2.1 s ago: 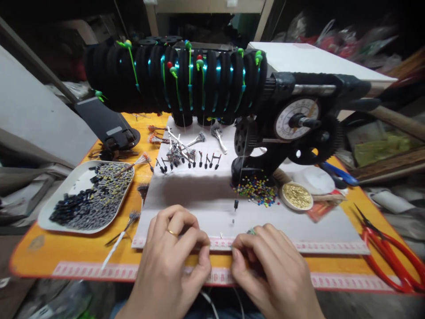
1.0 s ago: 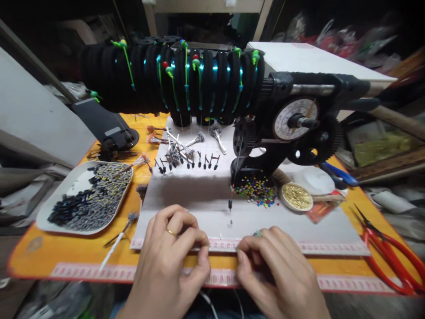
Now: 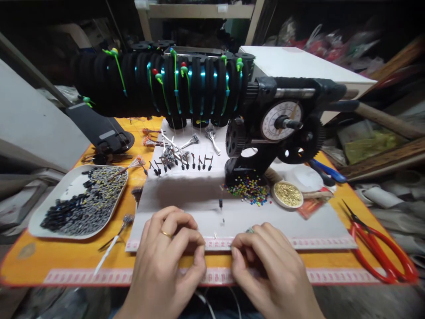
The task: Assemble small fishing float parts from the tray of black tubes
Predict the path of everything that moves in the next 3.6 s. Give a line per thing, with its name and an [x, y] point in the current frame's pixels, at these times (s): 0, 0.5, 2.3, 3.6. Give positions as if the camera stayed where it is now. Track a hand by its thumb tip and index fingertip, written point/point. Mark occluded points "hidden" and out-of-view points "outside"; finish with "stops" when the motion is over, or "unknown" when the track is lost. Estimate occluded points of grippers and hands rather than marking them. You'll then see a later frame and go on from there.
fishing line rig with black tube float parts: [220, 204] [223, 203] [246, 224] [247, 261]
left hand: [191, 242]/[202, 250] [218, 255]/[238, 267] [217, 283]/[235, 280] [275, 276]/[280, 284]
right hand: [240, 246]/[239, 256] [243, 246]/[240, 257] [256, 287]/[252, 295] outside

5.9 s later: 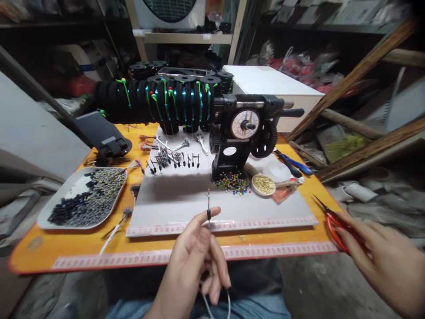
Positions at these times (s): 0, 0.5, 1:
fishing line rig with black tube float parts: [209, 214] [221, 227] [226, 220]
left hand: [207, 221]/[222, 216] [221, 268]/[236, 295] [217, 280]/[225, 264]

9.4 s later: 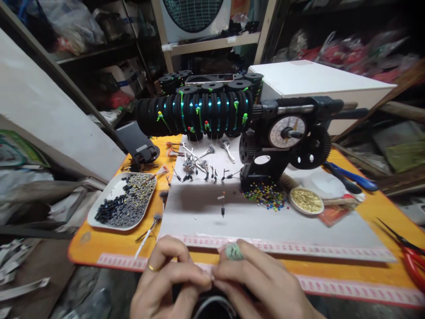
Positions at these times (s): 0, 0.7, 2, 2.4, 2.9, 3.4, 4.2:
fishing line rig with black tube float parts: [222, 211] [238, 213] [229, 211] [230, 211] [231, 206] [228, 209] [222, 188]
left hand: [205, 267]/[208, 288] [203, 247]/[212, 232] [216, 263]/[204, 270] [215, 264]/[202, 269] [215, 262]/[197, 265] [214, 265]/[188, 270] [215, 263]/[208, 294]
right hand: [225, 279]/[213, 286] [236, 251]/[228, 252] [227, 273]/[225, 287] [227, 273]/[225, 290] [232, 267]/[216, 261] [227, 272]/[212, 258] [229, 261]/[219, 265]

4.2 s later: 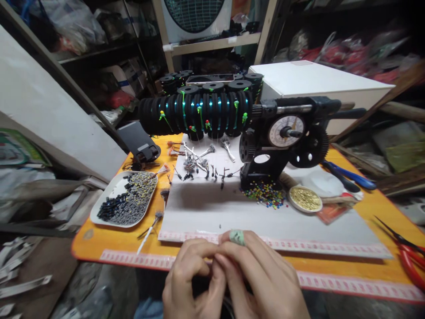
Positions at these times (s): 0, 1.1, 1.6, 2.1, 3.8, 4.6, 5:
fishing line rig with black tube float parts: [222, 186] [227, 216] [224, 217] [225, 215] [240, 224] [229, 228] [219, 225]
tiny gold swivel: hidden [221, 264] [222, 264] hidden [258, 262] hidden hidden
right hand: [229, 256]/[219, 260] [234, 269]/[256, 279] [232, 268]/[253, 277] [230, 258]/[252, 264] [274, 270]/[292, 279] [269, 247]/[276, 253] [266, 258]/[258, 257]

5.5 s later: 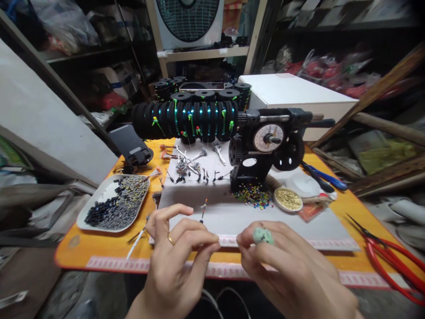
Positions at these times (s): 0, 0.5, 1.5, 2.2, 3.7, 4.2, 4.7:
fishing line rig with black tube float parts: [201, 222] [208, 212] [207, 216] [201, 221] [203, 217] [212, 220] [212, 221]
left hand: [203, 237]/[216, 247] [212, 230]/[226, 235] [212, 232]/[216, 243] [209, 234]/[218, 248] [201, 235]/[212, 241] [211, 236]/[219, 239] [208, 235]/[213, 246]
right hand: [246, 249]/[243, 268] [245, 245]/[228, 243] [231, 237]/[225, 247] [229, 245]/[222, 253] [235, 238]/[230, 246] [230, 240]/[228, 246] [222, 239]/[220, 246]

